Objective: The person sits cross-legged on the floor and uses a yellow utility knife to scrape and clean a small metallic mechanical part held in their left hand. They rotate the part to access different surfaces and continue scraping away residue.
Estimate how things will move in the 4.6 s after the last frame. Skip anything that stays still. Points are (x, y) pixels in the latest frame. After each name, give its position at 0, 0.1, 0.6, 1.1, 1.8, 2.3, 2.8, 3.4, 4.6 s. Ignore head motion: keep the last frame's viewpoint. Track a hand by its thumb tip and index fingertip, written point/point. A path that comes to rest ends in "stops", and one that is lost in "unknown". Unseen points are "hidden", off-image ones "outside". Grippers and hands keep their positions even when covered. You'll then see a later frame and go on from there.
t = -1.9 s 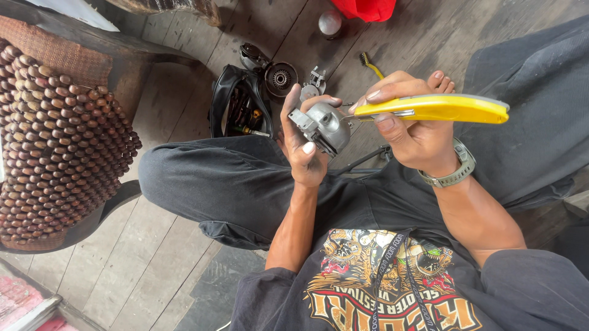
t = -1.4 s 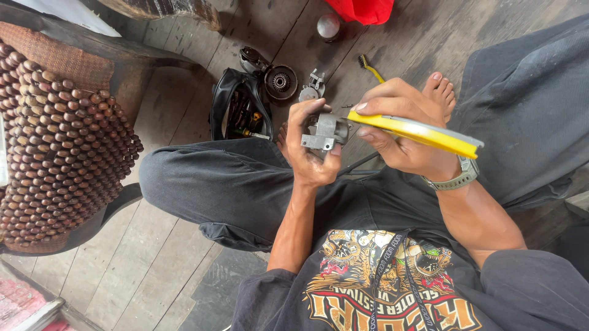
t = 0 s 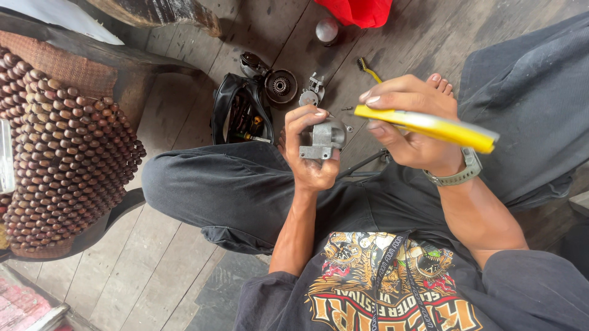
yellow utility knife: (425, 126) (429, 122) (415, 126) (414, 123) (416, 119) (411, 130) (409, 147) (409, 141) (411, 140)
left hand: (335, 151)/(322, 115) (335, 149)/(320, 116) (340, 148)/(324, 116) (341, 149)/(329, 124) (338, 154)/(327, 131) (339, 152)/(324, 128) (340, 154)/(329, 130) (341, 155)/(330, 128) (337, 148)/(320, 127)
right hand: (370, 124)/(370, 106) (369, 125)/(369, 110) (364, 135)/(364, 118) (359, 137)/(360, 120) (361, 137)/(364, 119) (359, 142)/(359, 124) (357, 155)/(351, 140) (356, 148)/(351, 134) (363, 145)/(363, 129)

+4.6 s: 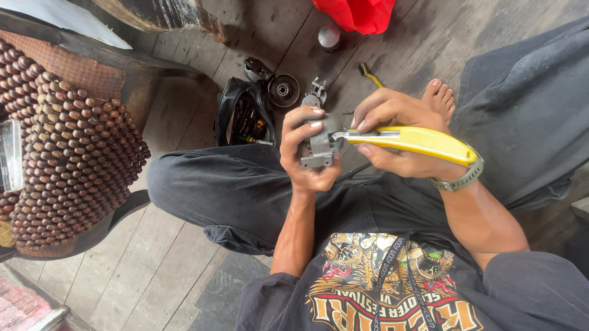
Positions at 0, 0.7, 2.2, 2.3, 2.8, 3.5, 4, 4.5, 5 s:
yellow utility knife: (410, 141) (401, 146) (407, 136) (407, 137) (404, 144) (415, 131) (395, 141) (393, 141) (402, 135)
gray metal mechanical part: (321, 143) (318, 140) (322, 126) (322, 129) (321, 130) (319, 131) (316, 128) (315, 125) (316, 121)
left hand: (338, 148)/(322, 127) (330, 150)/(319, 113) (334, 141)/(311, 101) (333, 144)/(310, 106) (330, 148)/(307, 109) (330, 150)/(306, 113) (327, 144)/(305, 103) (326, 137)/(307, 98) (326, 131)/(308, 94)
right hand: (363, 145)/(363, 130) (354, 146)/(354, 137) (354, 134)/(355, 125) (353, 142)/(355, 133) (350, 146)/(351, 138) (362, 137)/(359, 130) (345, 145)/(346, 131) (349, 141)/(345, 126) (360, 131)/(364, 105)

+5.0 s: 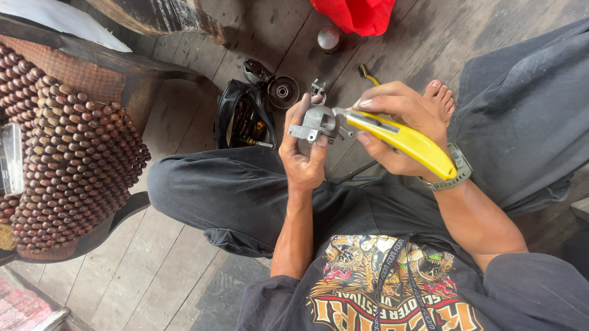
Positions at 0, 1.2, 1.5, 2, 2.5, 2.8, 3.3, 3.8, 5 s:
yellow utility knife: (401, 138) (408, 132) (402, 136) (396, 131) (391, 151) (381, 171) (373, 176) (382, 153) (363, 187)
gray metal mechanical part: (316, 124) (317, 123) (316, 125) (319, 125) (316, 127) (314, 132) (305, 136) (302, 140) (301, 140)
left hand: (325, 135)/(307, 97) (326, 133)/(312, 95) (317, 136)/(309, 97) (326, 134)/(318, 100) (321, 139)/(313, 103) (318, 147)/(310, 111) (311, 148)/(302, 116) (308, 146)/(299, 116) (307, 152)/(300, 122)
right hand: (360, 135)/(363, 108) (360, 124)/(368, 104) (352, 131)/(352, 121) (349, 131)/(349, 121) (347, 141)/(344, 133) (340, 156)/(338, 152) (336, 154)/(335, 152) (336, 153)/(337, 145) (329, 166)/(327, 164)

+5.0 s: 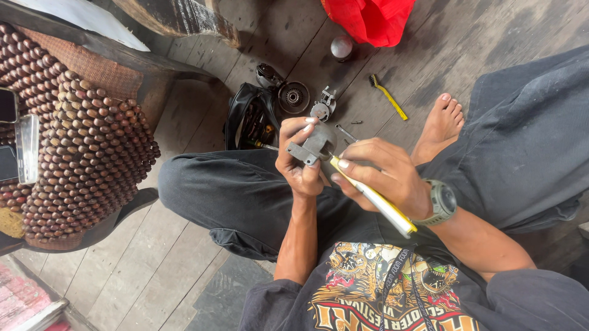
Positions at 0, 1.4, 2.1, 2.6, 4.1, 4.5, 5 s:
yellow utility knife: (373, 195) (392, 176) (430, 140) (389, 174) (415, 141) (395, 148) (397, 140)
gray metal mechanical part: (313, 145) (317, 146) (317, 138) (320, 137) (321, 138) (323, 137) (328, 137)
left hand: (318, 158)/(313, 128) (318, 162)/(316, 127) (305, 148)/(311, 112) (313, 151)/(318, 114) (317, 144)/(321, 111) (320, 143)/(325, 110) (326, 144)/(333, 112)
right hand: (339, 173)/(338, 171) (343, 169)/(348, 163) (385, 135)/(391, 130) (345, 166)/(348, 153) (367, 140)/(375, 122) (353, 152)/(358, 134) (357, 150)/(358, 134)

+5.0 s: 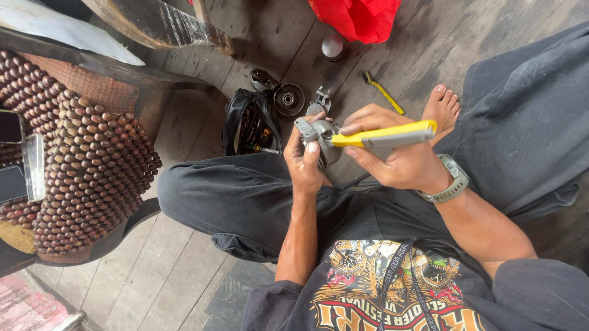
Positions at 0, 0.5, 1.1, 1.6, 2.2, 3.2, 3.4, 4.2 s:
yellow utility knife: (384, 136) (390, 129) (390, 144) (393, 145) (387, 139) (378, 145) (389, 139) (388, 134)
left hand: (316, 144)/(321, 112) (321, 143)/(318, 112) (323, 143)/(312, 113) (321, 146)/(310, 115) (317, 136)/(312, 109) (320, 130)/(315, 110) stops
right hand: (345, 148)/(345, 133) (354, 143)/(350, 131) (354, 147)/(348, 136) (354, 143)/(353, 132) (365, 123)/(364, 111) (350, 135)/(354, 127) (355, 126)/(362, 118) (354, 131)/(365, 123)

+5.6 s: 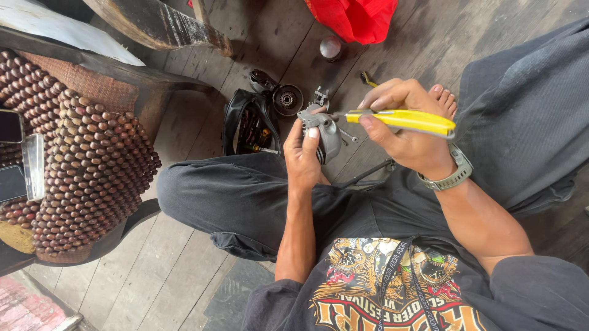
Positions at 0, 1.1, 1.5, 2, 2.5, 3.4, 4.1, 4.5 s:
yellow utility knife: (400, 120) (388, 122) (387, 124) (396, 119) (385, 119) (387, 132) (387, 129) (387, 123)
gray metal mechanical part: (322, 131) (331, 143) (332, 143) (330, 142) (328, 137) (320, 133) (327, 135) (333, 138)
left hand: (316, 127)/(323, 107) (324, 130)/(332, 131) (325, 130)/(331, 129) (323, 131)/(332, 128) (328, 134)/(331, 125) (319, 133)/(321, 124) (327, 133)/(329, 123) (326, 129)/(332, 122)
right hand: (366, 115)/(380, 106) (355, 131)/(365, 111) (353, 133)/(365, 115) (358, 129)/(375, 111) (353, 131)/(370, 117) (358, 122)/(365, 115) (352, 133)/(365, 115) (351, 130)/(364, 118)

